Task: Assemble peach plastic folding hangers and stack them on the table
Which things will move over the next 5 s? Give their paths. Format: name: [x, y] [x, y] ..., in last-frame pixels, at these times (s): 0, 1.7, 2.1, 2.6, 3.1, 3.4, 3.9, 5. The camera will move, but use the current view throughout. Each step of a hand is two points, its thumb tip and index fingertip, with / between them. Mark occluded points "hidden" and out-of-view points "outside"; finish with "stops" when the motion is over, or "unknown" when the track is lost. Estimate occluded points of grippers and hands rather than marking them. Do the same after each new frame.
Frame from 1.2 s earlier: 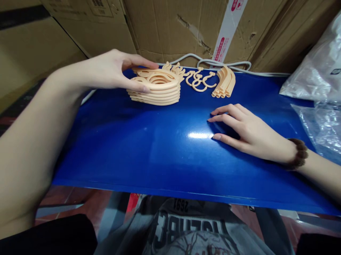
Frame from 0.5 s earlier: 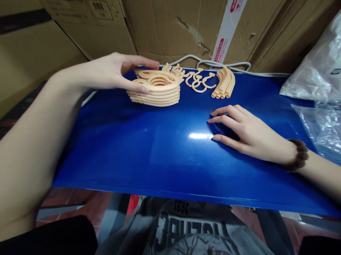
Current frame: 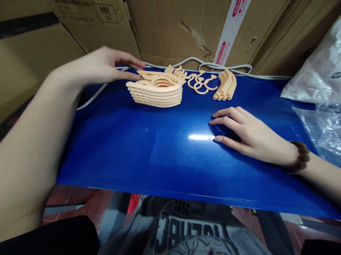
peach plastic hanger hook: [209, 82] [209, 82] [209, 82] [209, 82] [206, 83] [207, 83] [212, 87] [200, 121]
left hand: [143, 77]/[143, 68] [151, 52]/[153, 43] [197, 133]/[204, 119] [197, 133]/[202, 119] [197, 133]/[203, 119] [197, 132]/[203, 119] [199, 134]/[210, 102] [200, 131]/[197, 132]
right hand: [215, 139]/[210, 124] [215, 140]/[210, 125] [220, 132]/[219, 123] [221, 101]/[221, 101] [205, 82]/[211, 84] [206, 82]/[208, 83] [215, 98]/[218, 101] [238, 91]/[234, 87]

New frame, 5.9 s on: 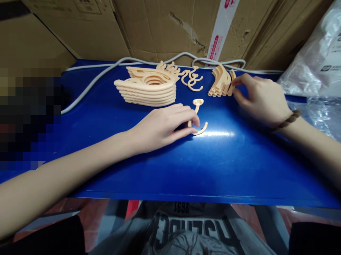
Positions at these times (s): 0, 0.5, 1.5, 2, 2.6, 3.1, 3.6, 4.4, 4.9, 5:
peach plastic hanger hook: [196, 120] [196, 120] [196, 119] [185, 98] [199, 128] [197, 130] [218, 97] [222, 88] [221, 89] [220, 91]
curved peach hanger arm: [228, 83] [229, 83] [250, 65] [205, 123] [210, 126] [210, 126] [209, 126] [202, 133] [194, 118] [191, 119]
curved peach hanger arm: [233, 81] [234, 80] [254, 63] [207, 119] stops
left hand: [195, 129]/[195, 129] [196, 130]/[196, 129] [195, 126]/[195, 128] [191, 100]/[188, 104] [201, 123]/[195, 127] [199, 121]/[196, 123] [185, 117]/[190, 121] [189, 125]/[198, 122] [195, 132]/[191, 134] [194, 129]/[189, 130]
right hand: [234, 89]/[233, 85] [232, 95]/[227, 89] [254, 77]/[265, 61] [214, 129]/[215, 128] [210, 116]/[201, 105] [208, 116]/[207, 116] [208, 111]/[214, 109] [209, 107]/[214, 109] stops

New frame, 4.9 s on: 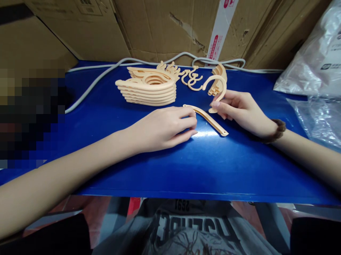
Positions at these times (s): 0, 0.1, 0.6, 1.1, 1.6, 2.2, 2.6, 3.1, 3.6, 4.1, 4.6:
peach plastic hanger hook: [221, 88] [219, 89] [222, 93] [218, 95] [221, 97] [221, 97] [219, 98] [222, 94] [226, 92] [226, 92] [223, 96]
curved peach hanger arm: [194, 117] [192, 118] [181, 123] [177, 122] [176, 121] [180, 122] [187, 122] [191, 117] [192, 117] [193, 117] [193, 121]
left hand: [195, 131]/[191, 132] [194, 128]/[189, 128] [190, 124]/[181, 122] [187, 122]/[181, 122] [186, 120]/[183, 120] [189, 124]/[183, 127] [189, 122]/[187, 122] [190, 121]/[192, 117] [191, 121]/[197, 114] [193, 122]/[200, 115] [193, 122]/[199, 117]
right hand: [208, 104]/[212, 109] [209, 104]/[213, 109] [210, 110]/[211, 110] [207, 109]/[207, 109] [208, 112]/[217, 105] [209, 114]/[218, 105] [208, 112]/[210, 98] [212, 106]/[217, 98] [215, 104]/[223, 99] [214, 107]/[224, 102] [213, 111]/[216, 100]

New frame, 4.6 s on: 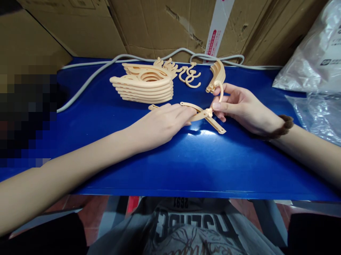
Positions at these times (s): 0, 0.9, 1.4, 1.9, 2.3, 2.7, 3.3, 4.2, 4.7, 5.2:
peach plastic hanger hook: [221, 93] [225, 90] [224, 91] [224, 91] [222, 93] [222, 90] [211, 97] [191, 86] stops
curved peach hanger arm: [191, 118] [189, 118] [190, 119] [190, 119] [190, 120] [188, 117] [185, 126] [167, 122] stops
curved peach hanger arm: [206, 116] [206, 116] [206, 116] [206, 116] [206, 116] [206, 116] [206, 116] [206, 110] [212, 112] [211, 113]
left hand: [190, 120]/[197, 114] [186, 117]/[191, 116] [186, 117]/[189, 118] [185, 118]/[190, 118] [186, 118]/[191, 118] [189, 117]/[193, 110] [196, 127]/[201, 118] [188, 109]/[187, 110] stops
right hand: [210, 108]/[214, 97] [210, 106]/[210, 85] [209, 106]/[206, 80] [210, 106]/[208, 86] [208, 109]/[206, 86] [208, 106]/[209, 83] [201, 121]/[201, 83] [206, 111]/[202, 107] [210, 114]/[207, 112] [212, 115]/[208, 115]

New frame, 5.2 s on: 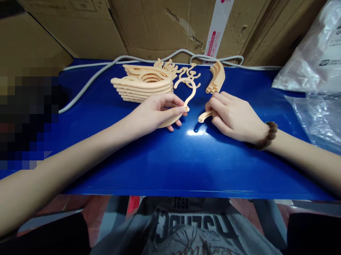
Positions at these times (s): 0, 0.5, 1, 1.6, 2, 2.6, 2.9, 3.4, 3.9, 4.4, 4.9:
peach plastic hanger hook: [191, 89] [191, 88] [191, 88] [192, 85] [194, 89] [198, 92] [197, 95] [198, 95] [199, 94] stops
curved peach hanger arm: [211, 113] [210, 113] [209, 116] [211, 117] [211, 119] [210, 119] [209, 119] [210, 121] [210, 122] stops
left hand: [188, 111]/[186, 110] [189, 111]/[186, 111] [189, 110]/[186, 111] [190, 110]/[188, 108] [188, 109]/[192, 111] [192, 113]/[196, 113] [190, 114]/[193, 113] [190, 117]/[192, 117] [191, 117]/[190, 119] [191, 118]/[190, 118] [191, 117]/[192, 116]
right hand: [212, 115]/[208, 115] [211, 114]/[208, 117] [210, 114]/[203, 113] [202, 120]/[203, 118] [201, 121]/[201, 120] [199, 124]/[200, 119] [200, 124]/[203, 119] [199, 126]/[202, 121] [199, 127]/[200, 124] [201, 127]/[195, 120] [202, 128]/[195, 122]

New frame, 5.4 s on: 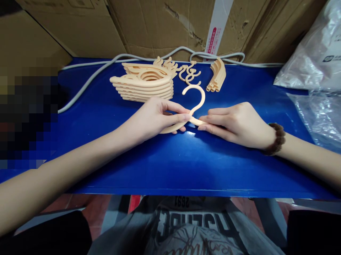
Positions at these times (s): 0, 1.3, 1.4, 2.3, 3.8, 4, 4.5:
peach plastic hanger hook: [200, 96] [199, 103] [198, 102] [199, 102] [197, 99] [200, 102] [202, 106]
curved peach hanger arm: [169, 129] [160, 119] [160, 120] [162, 121] [189, 129] [192, 127] [201, 122]
curved peach hanger arm: [209, 125] [209, 114] [209, 112] [207, 104] [203, 94] [200, 95] [201, 99]
left hand: [192, 118]/[193, 120] [190, 124]/[181, 121] [190, 123]/[180, 121] [192, 127]/[181, 124] [192, 132]/[191, 126] [191, 130]/[189, 125] [191, 123]/[185, 122]
right hand: [201, 127]/[196, 124] [202, 120]/[202, 115] [203, 119]/[202, 113] [203, 115]/[199, 109] [210, 109]/[206, 108] [215, 108]/[207, 106] [218, 107]/[209, 106]

